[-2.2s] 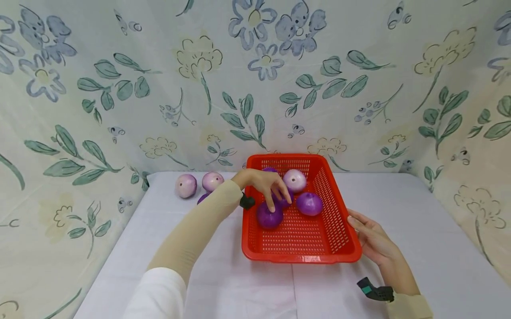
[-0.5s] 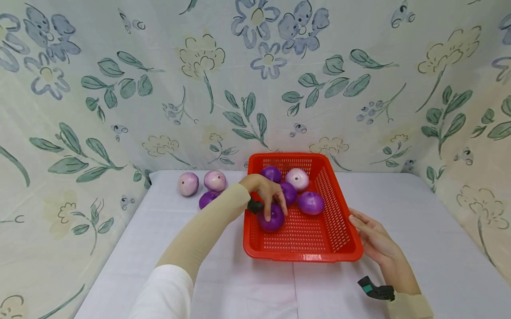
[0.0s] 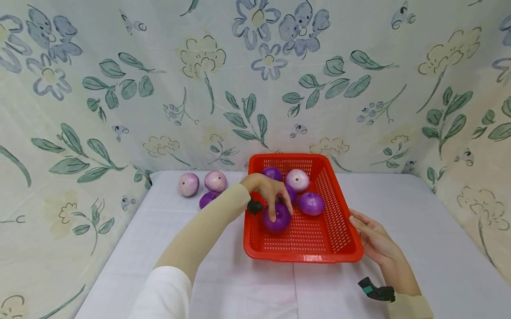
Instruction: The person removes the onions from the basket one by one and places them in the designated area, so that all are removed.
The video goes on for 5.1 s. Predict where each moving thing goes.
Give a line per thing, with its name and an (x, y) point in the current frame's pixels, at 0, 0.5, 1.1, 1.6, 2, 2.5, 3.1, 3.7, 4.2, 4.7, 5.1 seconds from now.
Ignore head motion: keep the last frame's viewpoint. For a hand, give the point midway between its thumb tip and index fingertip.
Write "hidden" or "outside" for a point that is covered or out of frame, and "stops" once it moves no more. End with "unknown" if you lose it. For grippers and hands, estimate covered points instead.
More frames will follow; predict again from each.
large dark purple onion: (276, 218) (285, 211) (289, 197) (272, 185) (251, 182) (226, 184) (194, 193) (182, 202) (183, 205) stops
left hand: (289, 218) (297, 209) (297, 193) (279, 178) (258, 175) (232, 177) (198, 186) (186, 195) (187, 198) stops

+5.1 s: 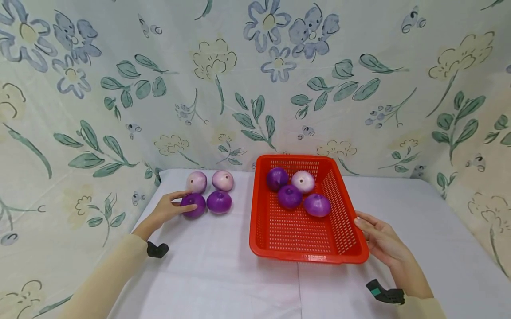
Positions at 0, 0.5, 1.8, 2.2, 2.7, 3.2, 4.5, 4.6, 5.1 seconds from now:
left hand: (196, 198) (194, 188) (312, 184) (327, 192) (331, 199) (332, 204) stops

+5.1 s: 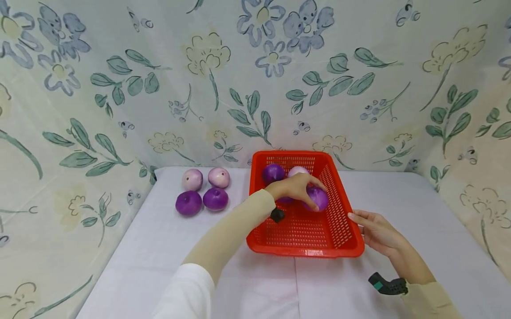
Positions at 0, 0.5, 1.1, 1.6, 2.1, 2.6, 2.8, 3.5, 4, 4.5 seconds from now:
bright violet onion: (315, 199) (312, 194) (295, 191) (269, 186) (235, 193) (221, 208) (219, 214) (215, 222) stops
left hand: (328, 201) (324, 196) (307, 192) (279, 185) (247, 192) (231, 208) (229, 214) (225, 223) (225, 223) (231, 198)

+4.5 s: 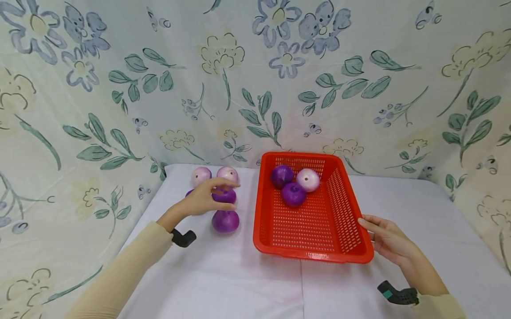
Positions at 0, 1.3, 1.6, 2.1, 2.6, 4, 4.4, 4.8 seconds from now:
dark purple onion: (293, 194) (293, 194) (293, 194) (293, 194) (295, 196) (300, 199) (304, 200) (302, 189)
left hand: (240, 197) (302, 170) (305, 173) (308, 180) (310, 186) (313, 196) (315, 195) (315, 183)

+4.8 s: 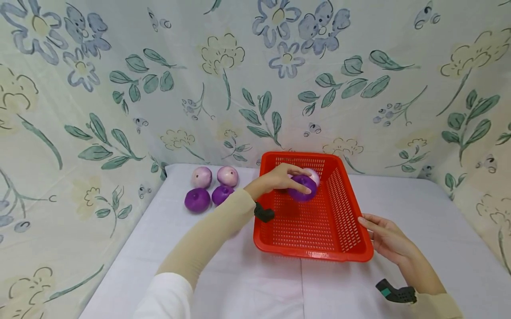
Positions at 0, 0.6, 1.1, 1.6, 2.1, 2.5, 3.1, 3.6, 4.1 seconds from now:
dark purple onion: (302, 188) (277, 180) (249, 183) (221, 194) (201, 208) (195, 217) (194, 225) stops
left hand: (315, 183) (288, 173) (260, 176) (230, 186) (208, 202) (202, 210) (202, 217) (196, 207) (219, 182)

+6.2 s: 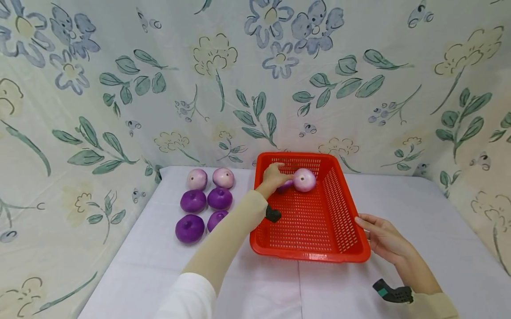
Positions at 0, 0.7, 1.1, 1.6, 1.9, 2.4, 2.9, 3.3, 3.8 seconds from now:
purple onion with pale underside: (282, 183) (282, 183) (283, 182) (284, 182) (288, 179) (294, 173) (277, 168) (254, 172) (224, 178)
left hand: (292, 170) (290, 177) (291, 179) (293, 180) (297, 176) (301, 166) (285, 162) (262, 164) (230, 170)

